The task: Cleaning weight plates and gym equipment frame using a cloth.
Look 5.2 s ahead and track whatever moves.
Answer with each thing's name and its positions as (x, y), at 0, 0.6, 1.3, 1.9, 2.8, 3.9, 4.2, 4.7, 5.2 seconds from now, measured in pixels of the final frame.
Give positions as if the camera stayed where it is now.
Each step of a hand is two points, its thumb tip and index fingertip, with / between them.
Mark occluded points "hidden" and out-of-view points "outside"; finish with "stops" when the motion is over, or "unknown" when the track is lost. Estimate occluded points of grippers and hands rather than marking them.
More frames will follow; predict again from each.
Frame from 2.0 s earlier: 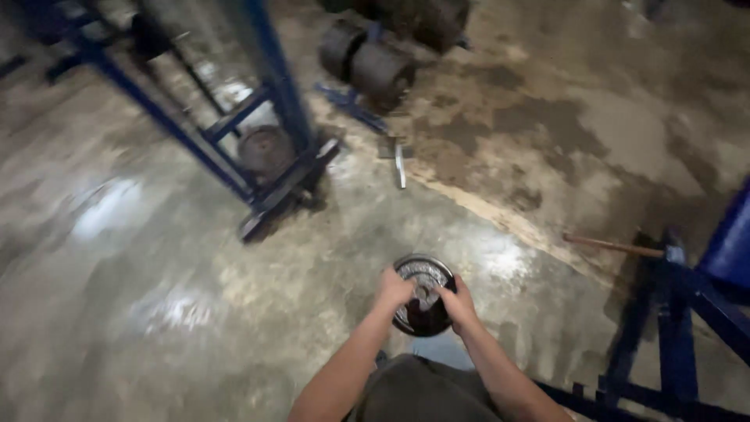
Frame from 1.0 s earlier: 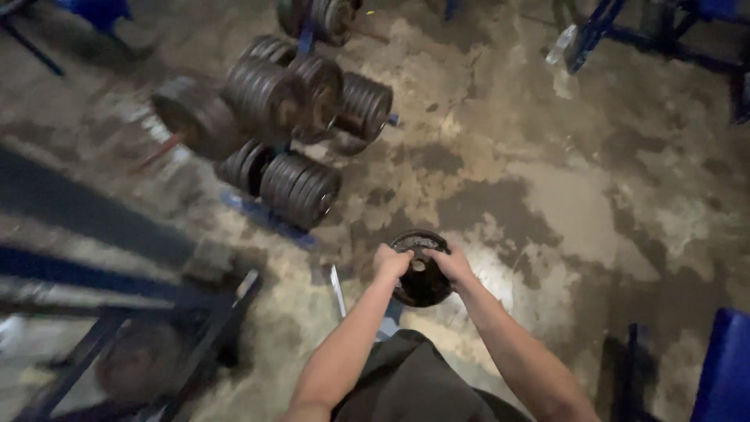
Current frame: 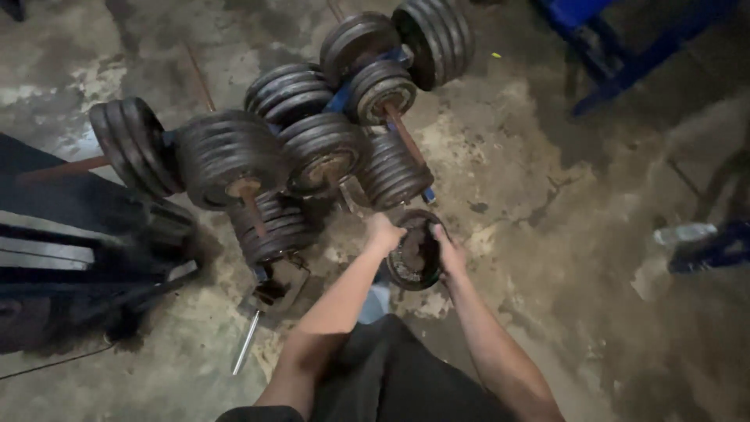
small black weight plate: (415, 250) (451, 177) (432, 172) (409, 152) (397, 112) hidden hidden hidden hidden
left hand: (404, 228)/(388, 229) (447, 166)/(447, 155) (428, 159)/(428, 148) (399, 148)/(384, 139) (348, 124)/(370, 132) (324, 412)/outside outside outside outside
right hand: (439, 225)/(435, 230) (475, 163)/(449, 169) (437, 166)/(428, 175) (429, 133)/(418, 141) (451, 77)/(427, 92) (322, 372)/(290, 392) outside outside outside

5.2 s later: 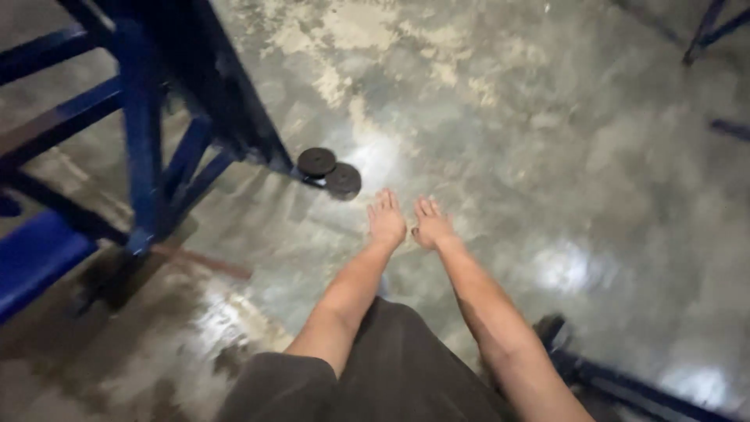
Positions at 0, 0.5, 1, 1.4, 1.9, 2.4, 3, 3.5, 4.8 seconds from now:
left hand: (399, 214)/(390, 190) (405, 98)/(391, 78) (352, 1)/outside outside outside outside outside/(135, 0) (177, 57)/(167, 65) (161, 51)/(163, 63)
right hand: (414, 232)/(417, 200) (429, 116)/(418, 85) outside outside outside outside outside/(139, 0) (173, 57)/(160, 65) (151, 63)/(153, 66)

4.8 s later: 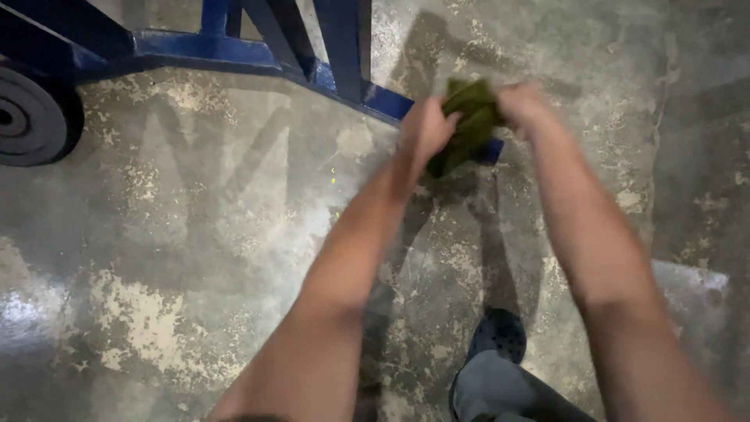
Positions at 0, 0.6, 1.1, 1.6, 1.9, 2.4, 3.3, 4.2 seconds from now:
olive green cloth: (466, 122) (453, 113) (408, 102) (497, 133) (427, 104) (428, 110) (502, 147) (423, 107)
left hand: (470, 114)/(458, 100) (459, 150)/(461, 113) (425, 138)/(428, 107) (486, 164)/(505, 137) (402, 132)/(413, 108) (432, 138)/(425, 109) (483, 128)/(480, 116) (425, 148)/(433, 107)
right hand: (488, 91)/(490, 99) (463, 160)/(463, 126) (426, 140)/(432, 111) (494, 189)/(507, 148) (417, 145)/(407, 113) (451, 140)/(453, 108) (512, 113)/(501, 122) (442, 144)/(443, 110)

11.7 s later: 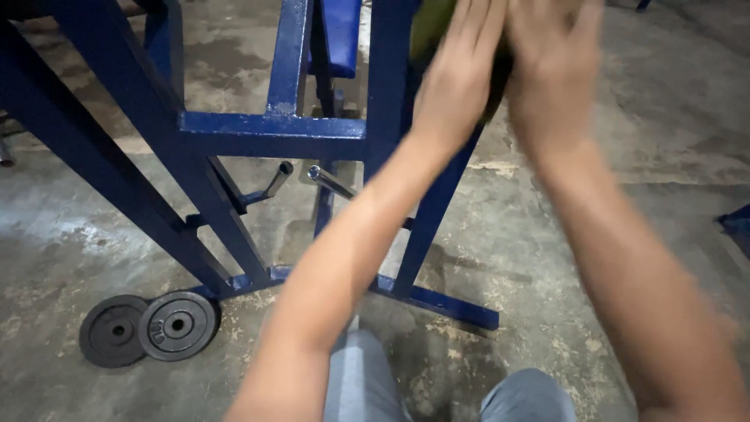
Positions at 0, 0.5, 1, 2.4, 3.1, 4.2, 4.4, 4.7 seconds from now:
olive green cloth: (475, 41) (490, 90) (435, 174) (411, 292) (411, 281) (437, 199) stops
left hand: (484, 48)/outside (489, 63)/(486, 47) (435, 196)/(443, 169) (411, 313)/(404, 289) (401, 293)/(396, 278) (448, 228)/(442, 204) stops

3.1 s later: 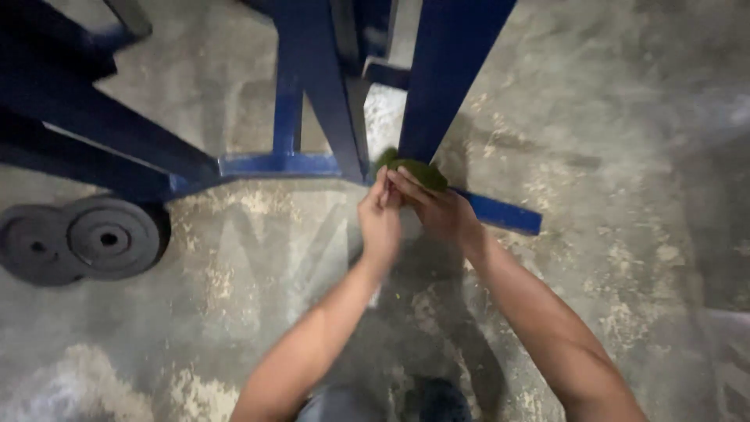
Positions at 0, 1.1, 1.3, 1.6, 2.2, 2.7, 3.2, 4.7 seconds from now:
olive green cloth: (412, 172) outside outside (447, 3) outside (427, 33) (433, 37) hidden
left hand: (396, 191)/(391, 167) (481, 80)/(473, 11) (492, 76)/(474, 13) (485, 80)/(468, 22) (482, 76)/(482, 6) (477, 82)/(473, 35) (476, 91)/(468, 52) unknown
right hand: (418, 201)/(397, 176) (529, 44)/outside (510, 72)/(512, 11) (504, 60)/(497, 9) (502, 75)/outside (478, 94)/(467, 34) (459, 84)/(448, 71) unknown

